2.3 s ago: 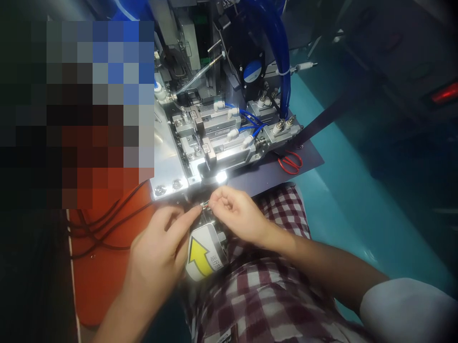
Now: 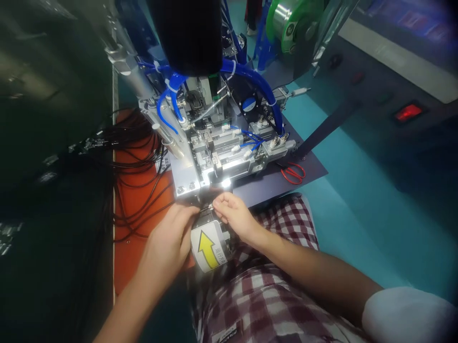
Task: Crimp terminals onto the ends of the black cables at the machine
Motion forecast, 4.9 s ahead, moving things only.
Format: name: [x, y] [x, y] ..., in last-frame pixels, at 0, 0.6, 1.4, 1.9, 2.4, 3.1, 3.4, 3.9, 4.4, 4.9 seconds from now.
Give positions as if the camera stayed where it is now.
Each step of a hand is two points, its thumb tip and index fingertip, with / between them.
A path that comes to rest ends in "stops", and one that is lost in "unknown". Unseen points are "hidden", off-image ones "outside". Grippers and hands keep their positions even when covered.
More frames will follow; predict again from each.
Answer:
black cable with stripped end: [154, 213] [169, 227] [169, 226] [162, 203] [162, 206] [156, 209] stops
black cable with stripped end: hidden hidden hidden hidden hidden hidden hidden [74, 264] [169, 271] [155, 265]
left hand: [187, 221]/[196, 215] [149, 237]/[165, 228] [168, 234]/[163, 226] [161, 215]/[157, 204] [165, 217]/[159, 205] [58, 291]/[60, 286] [73, 283]/[87, 257] [77, 260]/[85, 254] [163, 245]/[159, 256] [139, 211]/[144, 208]
right hand: [209, 201]/[218, 208] [209, 203]/[218, 208] [254, 232]/[264, 232] [255, 232]/[264, 235] [260, 243]/[270, 246] [257, 235]/[266, 240] [256, 233]/[266, 238] [253, 231]/[263, 237] [220, 265]/[212, 260] [219, 303]/[216, 304]

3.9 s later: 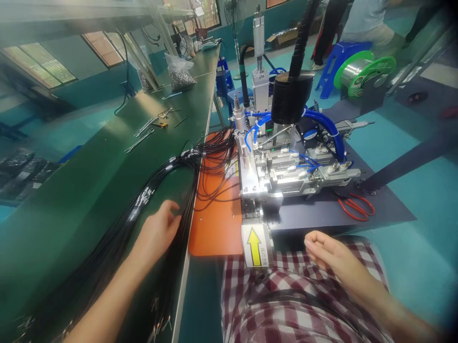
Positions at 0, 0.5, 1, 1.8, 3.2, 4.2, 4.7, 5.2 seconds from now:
black cable with stripped end: [179, 217] [227, 245] [219, 237] [218, 214] [216, 215] [217, 212] [217, 205] [217, 204]
left hand: [182, 215]/[183, 214] [227, 224]/[221, 232] [213, 198]/[214, 198] [248, 237]/[251, 222] [257, 220]/[256, 223] [261, 217]/[255, 213] [257, 218]/[252, 212] [257, 219]/[253, 213]
right hand: [301, 240]/[309, 252] [268, 253]/[261, 247] [262, 284]/[258, 286] [265, 264]/[257, 269] [266, 222]/[259, 217] [263, 221]/[262, 212] [262, 216]/[255, 211] [261, 216]/[253, 212]

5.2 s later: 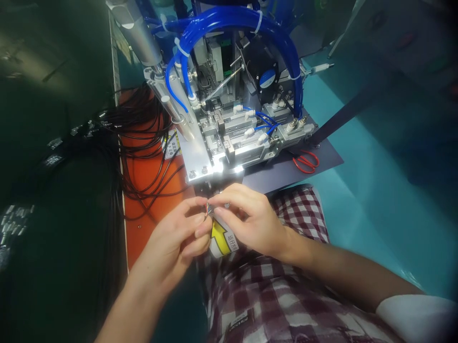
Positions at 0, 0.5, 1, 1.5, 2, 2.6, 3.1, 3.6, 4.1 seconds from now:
left hand: [214, 217]/[209, 205] [213, 212]/[210, 205] [215, 215]/[209, 205] [218, 216]/[211, 204] [218, 213]/[206, 203] [222, 221]/[221, 221] [218, 220]/[216, 221] [219, 220]/[217, 221] [221, 220]/[219, 225]
right hand: [219, 208]/[208, 206] [221, 209]/[209, 207] [222, 210]/[209, 205] [212, 214]/[219, 216] [226, 215]/[211, 213] [228, 214]/[229, 219] [210, 230]/[227, 230] [217, 225]/[230, 220] [221, 219]/[228, 223]

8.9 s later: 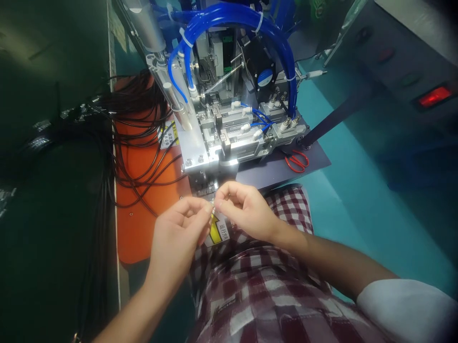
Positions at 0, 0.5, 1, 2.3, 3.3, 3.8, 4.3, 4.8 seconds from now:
left hand: [213, 205]/[209, 217] [221, 211]/[217, 220] [221, 212]/[217, 220] [218, 199]/[212, 210] stops
right hand: [214, 205]/[219, 208] [220, 210]/[223, 212] [222, 213]/[227, 215] [217, 200]/[225, 204] [219, 202]/[229, 205] [216, 207]/[226, 205] [224, 202]/[227, 204] [219, 204]/[225, 204]

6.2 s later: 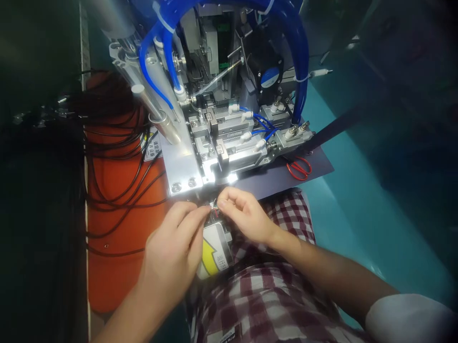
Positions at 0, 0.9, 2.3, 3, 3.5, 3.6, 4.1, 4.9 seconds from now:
right hand: [212, 202]/[224, 211] [214, 200]/[220, 210] [216, 201]/[221, 210] [216, 203]/[220, 213] [216, 202]/[221, 211] [215, 200]/[221, 209] [214, 200]/[220, 208] [221, 209]/[220, 215]

